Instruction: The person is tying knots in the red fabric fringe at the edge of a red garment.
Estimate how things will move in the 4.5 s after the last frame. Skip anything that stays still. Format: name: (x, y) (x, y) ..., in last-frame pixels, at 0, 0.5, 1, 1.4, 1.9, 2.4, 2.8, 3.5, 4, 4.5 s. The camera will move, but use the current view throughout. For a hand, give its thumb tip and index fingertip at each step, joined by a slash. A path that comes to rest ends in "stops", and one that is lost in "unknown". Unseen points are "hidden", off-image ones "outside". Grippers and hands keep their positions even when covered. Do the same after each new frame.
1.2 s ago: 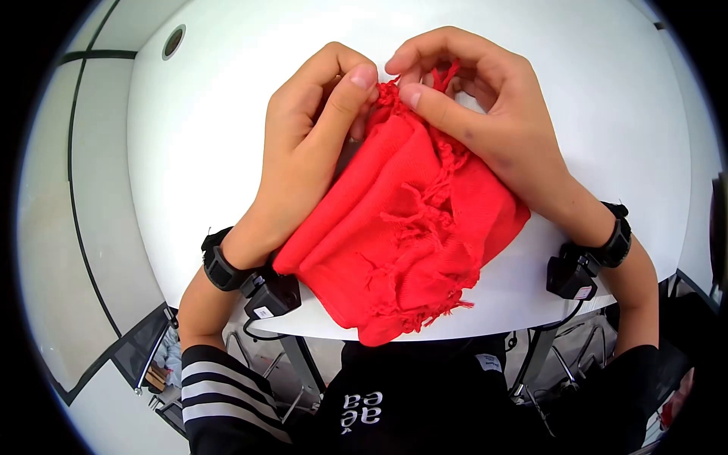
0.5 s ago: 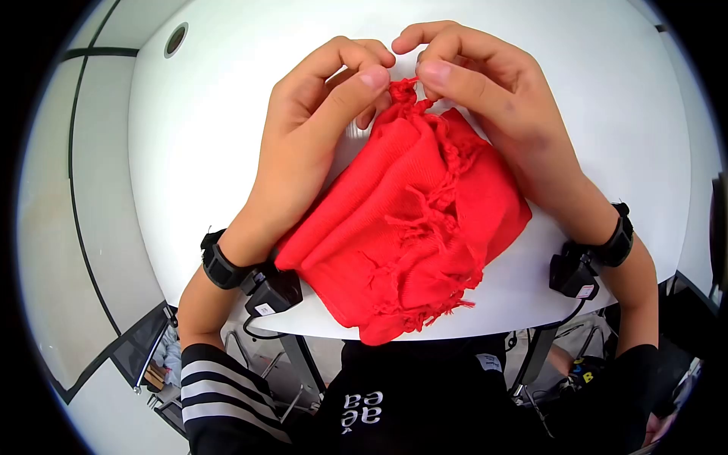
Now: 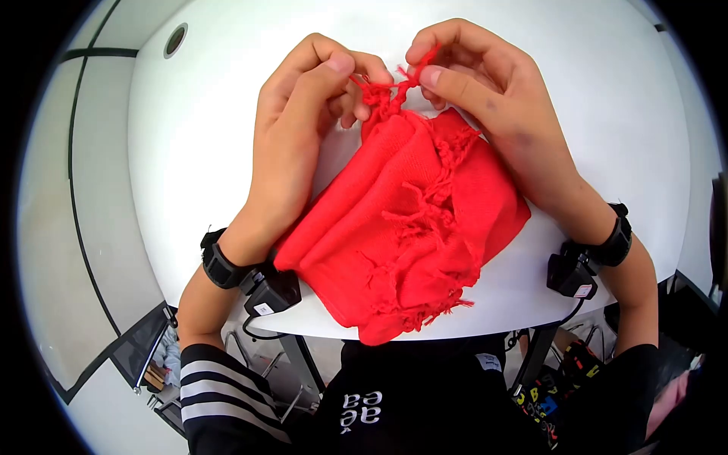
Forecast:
red fringed scarf: (404, 222) (403, 222) (400, 221) (397, 221) (403, 236) (406, 237) (399, 231) stops
left hand: (338, 57)/(352, 78) (388, 76)/(390, 72) (388, 78)/(389, 70) (390, 71)/(391, 62) (377, 68)/(393, 67) (373, 70)/(400, 74) (369, 63)/(394, 57) (382, 70)/(394, 59) (399, 83)/(407, 44) (395, 83)/(396, 78)
right hand: (435, 62)/(413, 63) (420, 73)/(415, 62) (436, 44)/(419, 50) (409, 76)/(403, 75) (409, 90)/(415, 92) (425, 104)/(430, 112) (434, 70)/(417, 82) (424, 72)/(409, 54) (433, 64)/(420, 40) (420, 84)/(420, 71)

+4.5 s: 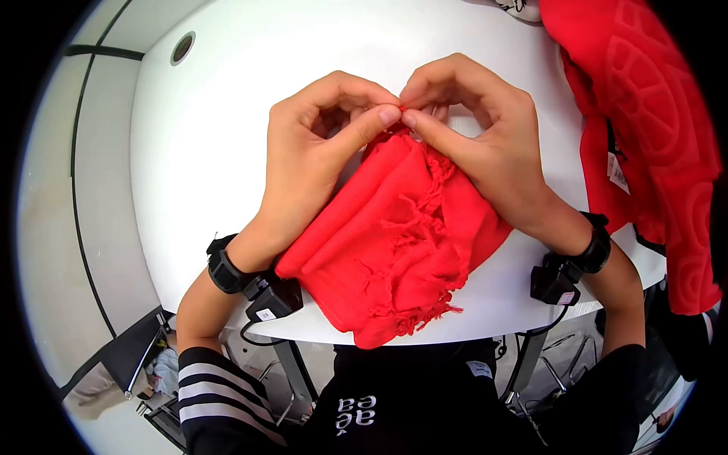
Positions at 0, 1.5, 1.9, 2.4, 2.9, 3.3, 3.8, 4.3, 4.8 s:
red fringed scarf: (396, 235) (398, 237) (397, 237) (403, 237) (398, 235) (399, 235) (397, 235) (395, 234) (398, 266)
left hand: (391, 106)/(392, 101) (393, 104)/(396, 95) (388, 108)/(394, 95) (384, 108)/(387, 92) (389, 111)/(390, 100) (396, 115)/(394, 105) (361, 81)/(366, 81) (322, 73)/(331, 63) (328, 62)/(344, 57)
right hand: (412, 108)/(413, 96) (414, 103)/(412, 104) (411, 116)/(413, 107) (410, 111)/(396, 122) (405, 113)/(402, 121) (418, 105)/(422, 123) (425, 109)/(440, 122) (433, 103)/(438, 122) (445, 87)/(433, 80)

